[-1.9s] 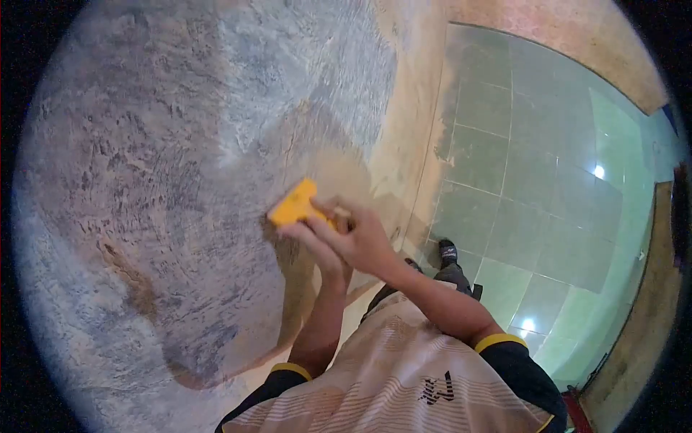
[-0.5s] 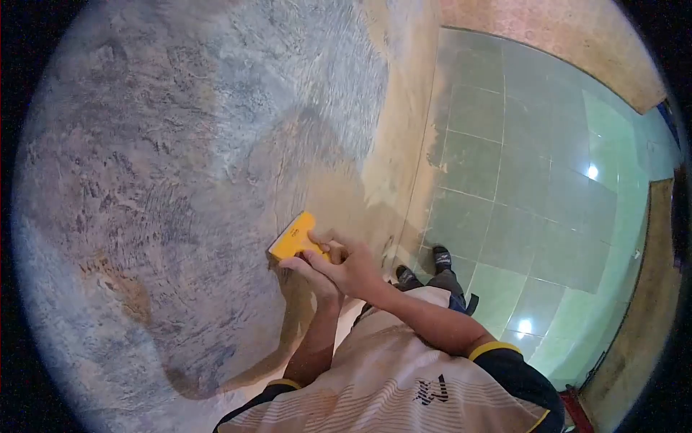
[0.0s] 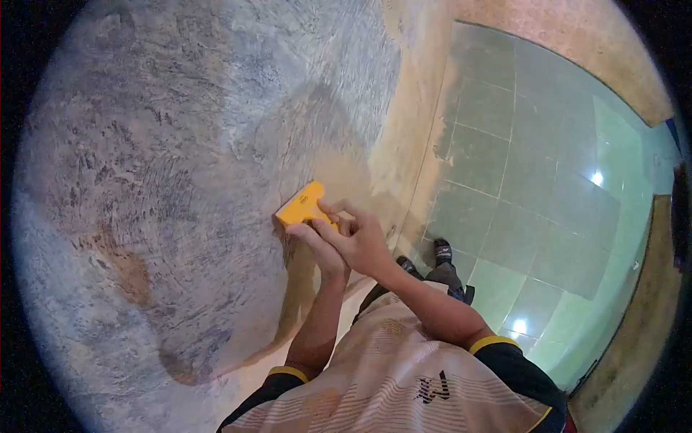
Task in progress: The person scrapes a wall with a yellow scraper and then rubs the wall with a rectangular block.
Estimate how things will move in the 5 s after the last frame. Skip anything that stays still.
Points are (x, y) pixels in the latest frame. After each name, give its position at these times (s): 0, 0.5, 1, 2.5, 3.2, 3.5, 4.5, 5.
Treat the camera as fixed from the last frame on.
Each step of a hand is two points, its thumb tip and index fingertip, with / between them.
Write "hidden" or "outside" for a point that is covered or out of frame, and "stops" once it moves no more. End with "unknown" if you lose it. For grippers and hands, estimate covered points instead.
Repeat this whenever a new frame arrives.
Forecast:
yellow scraper: (305, 208) (305, 216) (312, 185) (317, 170) (317, 163) (318, 150) (300, 280) (317, 283)
left hand: (284, 232)/(323, 212) (285, 234)/(324, 217) (294, 213)/(329, 199) (296, 179)/(332, 174) (295, 185)/(333, 174) (295, 166)/(326, 156) (283, 302)/(308, 272) (287, 314)/(309, 271)
right hand: (320, 230)/(324, 214) (320, 230)/(323, 214) (329, 201)/(333, 188) (329, 186)/(333, 173) (334, 176)/(334, 167) (332, 168)/(336, 157) (317, 293)/(320, 274) (340, 301)/(333, 273)

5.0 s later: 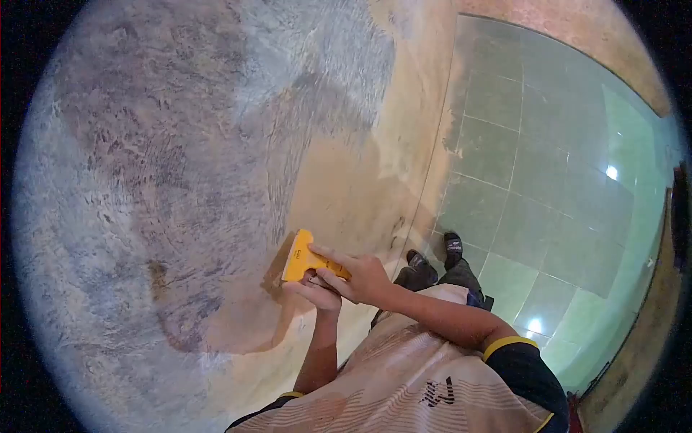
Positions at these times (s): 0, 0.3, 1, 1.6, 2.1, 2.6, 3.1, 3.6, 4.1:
yellow scraper: (305, 259) (303, 269) (287, 297) (282, 272) (283, 281) (280, 263) (280, 283) (280, 288) (284, 260)
left hand: (276, 288)/(301, 250) (281, 296)/(302, 261) (275, 315)/(301, 289) (270, 294)/(295, 273) (279, 290)/(283, 279) (277, 277)/(286, 266) (280, 297)/(287, 288) (278, 299)/(285, 284) (276, 275)/(297, 260)
right hand: (324, 276)/(317, 247) (322, 288)/(310, 263) (299, 321)/(293, 297) (292, 297)/(291, 274) (291, 300)/(290, 276) (289, 294)/(290, 269) (291, 302)/(290, 278) (292, 305)/(290, 283) (290, 293)/(292, 270)

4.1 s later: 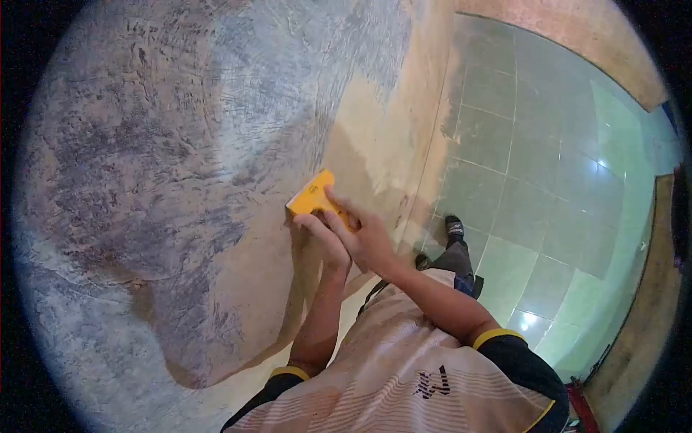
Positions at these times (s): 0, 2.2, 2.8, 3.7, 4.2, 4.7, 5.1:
yellow scraper: (316, 197) (311, 208) (318, 207) (325, 189) (331, 172) (332, 175) (327, 192)
left hand: (302, 219)/(324, 207) (296, 227)/(324, 207) (297, 226)/(333, 196) (307, 218)/(335, 196) (312, 201)/(346, 180) (340, 177)/(338, 173) (308, 220)/(338, 191)
right hand: (328, 227)/(330, 202) (324, 231)/(325, 203) (336, 221)/(332, 196) (342, 201)/(340, 178) (346, 187)/(347, 169) (351, 187)/(348, 167) (345, 203)/(343, 179)

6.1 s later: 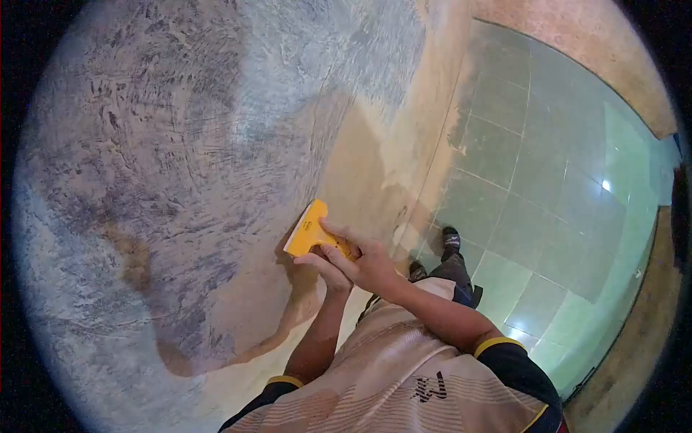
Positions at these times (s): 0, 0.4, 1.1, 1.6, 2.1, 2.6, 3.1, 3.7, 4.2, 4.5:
yellow scraper: (311, 232) (311, 218) (310, 216) (313, 218) (313, 214) (314, 214) (318, 209) (311, 231) (301, 258) (297, 261)
left hand: (291, 252)/(320, 226) (296, 233)/(335, 217) (303, 251)/(321, 234) (290, 236)/(326, 221) (303, 223)/(331, 217) (300, 226)/(336, 218) (311, 221)/(339, 221) (289, 253)/(327, 237) (272, 285)/(306, 248) (289, 272)/(305, 261)
right hand: (330, 248)/(329, 222) (326, 237)/(329, 211) (324, 245)/(326, 220) (327, 242)/(328, 218) (328, 234)/(330, 210) (332, 231)/(334, 208) (334, 231)/(333, 208) (328, 250)/(328, 225) (319, 281)/(317, 254) (309, 284)/(310, 257)

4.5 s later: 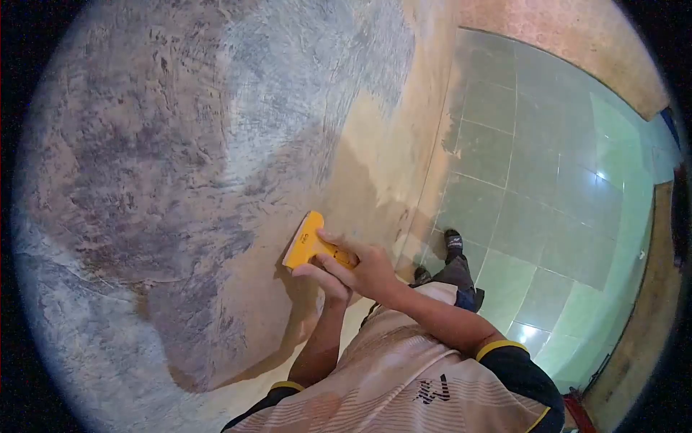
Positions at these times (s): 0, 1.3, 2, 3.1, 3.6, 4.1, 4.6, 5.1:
yellow scraper: (311, 242) (314, 238) (326, 232) (335, 218) (336, 211) (335, 204) (331, 199) (339, 188)
gray-brown rectangular block: hidden hidden (349, 285) (353, 290) (355, 291) (356, 281) (354, 278) (360, 266)
left hand: (301, 260)/(318, 245) (325, 251)/(340, 241) (294, 251)/(336, 234) (310, 222)/(350, 222) (310, 214)/(354, 228) (309, 204)/(348, 215) (304, 207)/(347, 215) (316, 189)/(352, 207)
right hand: (326, 259)/(326, 231) (329, 258)/(329, 234) (339, 255)/(346, 229) (345, 241)/(352, 223) (346, 237)/(352, 223) (345, 227)/(351, 213) (342, 226)/(349, 209) (349, 211)/(353, 203)

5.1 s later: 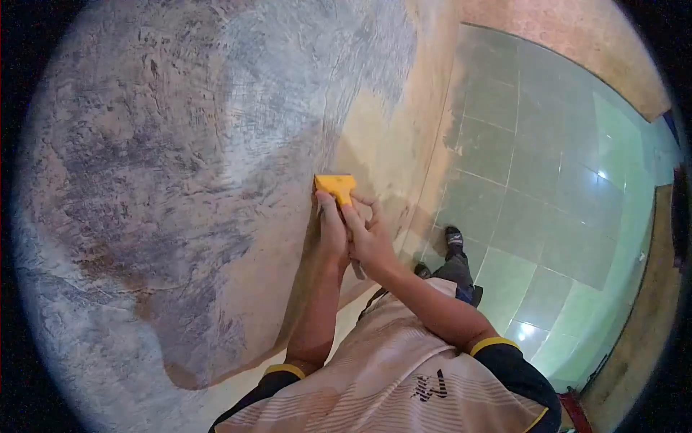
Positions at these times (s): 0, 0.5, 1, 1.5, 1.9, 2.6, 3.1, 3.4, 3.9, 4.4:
yellow scraper: (337, 188) (340, 183) (338, 191) (343, 190) (350, 176) (361, 142) (369, 132) (367, 127) (344, 182) (336, 176)
gray-brown rectangular block: (358, 268) (365, 268) (371, 268) (378, 267) (373, 250) (389, 213) (393, 201) (396, 195) (346, 212) hidden
left hand: (315, 190)/(351, 208) (319, 185)/(354, 188) (319, 196)/(354, 197) (323, 189)/(359, 196) (331, 178)/(362, 190) (343, 142)/(369, 155) (351, 128)/(379, 146) (345, 123)/(377, 138) (311, 208)/(336, 187) (307, 196)/(323, 186)
right hand: (348, 212)/(352, 204) (351, 206)/(357, 198) (347, 215)/(353, 204) (353, 209)/(358, 197) (359, 194)/(365, 188) (370, 158)/(372, 155) (374, 154)/(380, 149) (371, 147)/(377, 142) (367, 198)/(368, 170) (353, 194)/(357, 164)

